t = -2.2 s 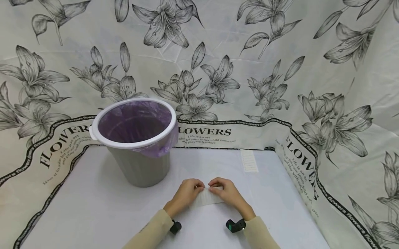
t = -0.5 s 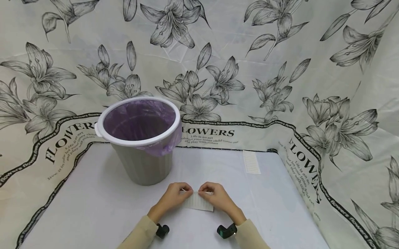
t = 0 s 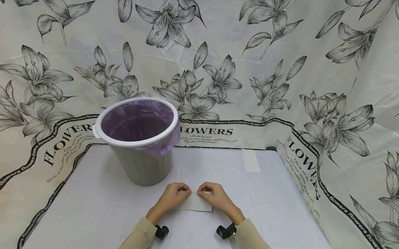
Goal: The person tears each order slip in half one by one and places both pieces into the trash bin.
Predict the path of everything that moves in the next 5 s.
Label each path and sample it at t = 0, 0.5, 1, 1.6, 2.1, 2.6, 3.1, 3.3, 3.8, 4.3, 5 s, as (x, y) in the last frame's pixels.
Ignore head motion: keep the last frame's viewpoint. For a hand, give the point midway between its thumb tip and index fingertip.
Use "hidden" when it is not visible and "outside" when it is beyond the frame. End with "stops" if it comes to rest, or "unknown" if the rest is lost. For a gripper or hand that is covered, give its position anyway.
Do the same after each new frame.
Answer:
white order slip: (194, 202) (194, 203) (193, 203) (192, 207) (190, 207) (190, 204) (190, 203) (190, 202) (190, 201) (190, 198) (179, 193)
left hand: (197, 191) (198, 191) (198, 192) (197, 193) (196, 194) (195, 192) (194, 192) (193, 192) (191, 192) (189, 191) (184, 187)

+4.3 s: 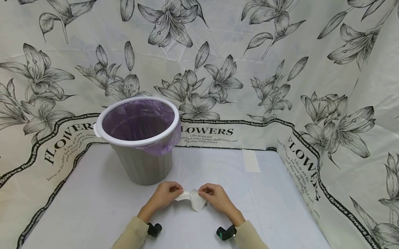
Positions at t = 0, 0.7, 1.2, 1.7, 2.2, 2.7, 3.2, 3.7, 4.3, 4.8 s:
white order slip: (190, 198) (179, 193) (177, 192) (172, 195) (166, 195) (161, 196) (153, 199) (144, 200) (132, 187) (113, 168)
torn half of white order slip: hidden (198, 197) (198, 196) (199, 196) (200, 195) (202, 192) (198, 188) (193, 188) (192, 170) (187, 150)
left hand: (190, 190) (184, 187) (180, 185) (175, 184) (170, 185) (167, 186) (158, 189) (149, 189) (134, 178) (113, 160)
right hand: (205, 192) (208, 190) (209, 190) (211, 190) (212, 189) (212, 184) (207, 181) (202, 179) (200, 162) (199, 143)

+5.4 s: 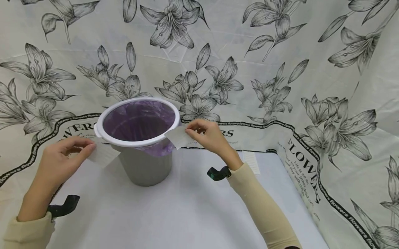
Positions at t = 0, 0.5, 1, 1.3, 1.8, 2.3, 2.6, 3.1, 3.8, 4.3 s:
white order slip: (104, 154) (109, 137) (118, 130) (121, 128) (123, 128) (123, 126) (125, 119) (133, 128) (134, 129) hidden
torn half of white order slip: (178, 137) (164, 122) (158, 117) (156, 121) (153, 124) (152, 131) hidden hidden hidden hidden
left hand: (102, 145) (106, 130) (116, 122) (121, 119) (124, 117) (125, 114) (126, 111) (137, 120) (139, 121) (156, 121)
right hand: (193, 130) (180, 115) (170, 112) (167, 115) (163, 118) (163, 119) (164, 120) (169, 121) (181, 124) (201, 128)

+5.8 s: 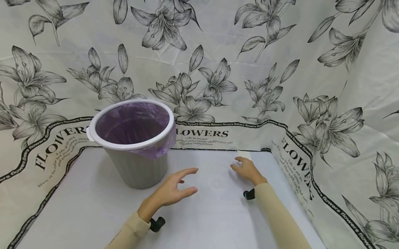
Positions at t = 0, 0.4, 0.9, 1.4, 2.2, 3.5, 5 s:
white order slip: (244, 156) (244, 156) (244, 160) (242, 161) (226, 169) (208, 181) (208, 183)
right hand: (239, 161) (250, 161) (253, 164) (249, 166) (235, 177) (218, 191) (217, 192)

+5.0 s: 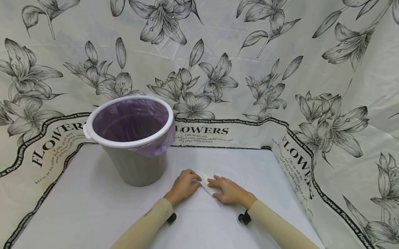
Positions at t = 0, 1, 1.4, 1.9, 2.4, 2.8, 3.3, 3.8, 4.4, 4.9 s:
white order slip: (208, 185) (200, 184) (197, 186) (196, 186) (196, 187) (195, 187) (192, 188) (192, 190) (190, 189) (188, 188)
left hand: (207, 182) (202, 180) (199, 180) (200, 179) (200, 177) (200, 179) (198, 180) stops
right hand: (216, 190) (210, 178) (208, 177) (205, 180) (203, 180) (202, 179) (201, 180) (200, 181) (197, 180) (197, 179)

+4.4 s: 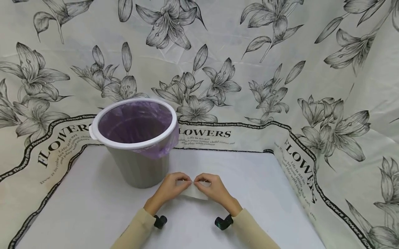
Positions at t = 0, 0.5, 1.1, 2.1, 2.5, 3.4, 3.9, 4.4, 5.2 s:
white order slip: (193, 191) (191, 190) (189, 192) (188, 194) (183, 189) (179, 191) (175, 190) (168, 191) (153, 200)
torn half of white order slip: hidden hidden hidden hidden hidden (193, 186) (194, 187) (198, 188) (204, 188)
left hand: (198, 182) (198, 182) (195, 184) (193, 183) (192, 179) (187, 179) (181, 179) (173, 180) (160, 192)
right hand: (200, 182) (199, 181) (197, 185) (198, 184) (201, 182) (204, 183) (205, 182) (209, 181) (213, 181)

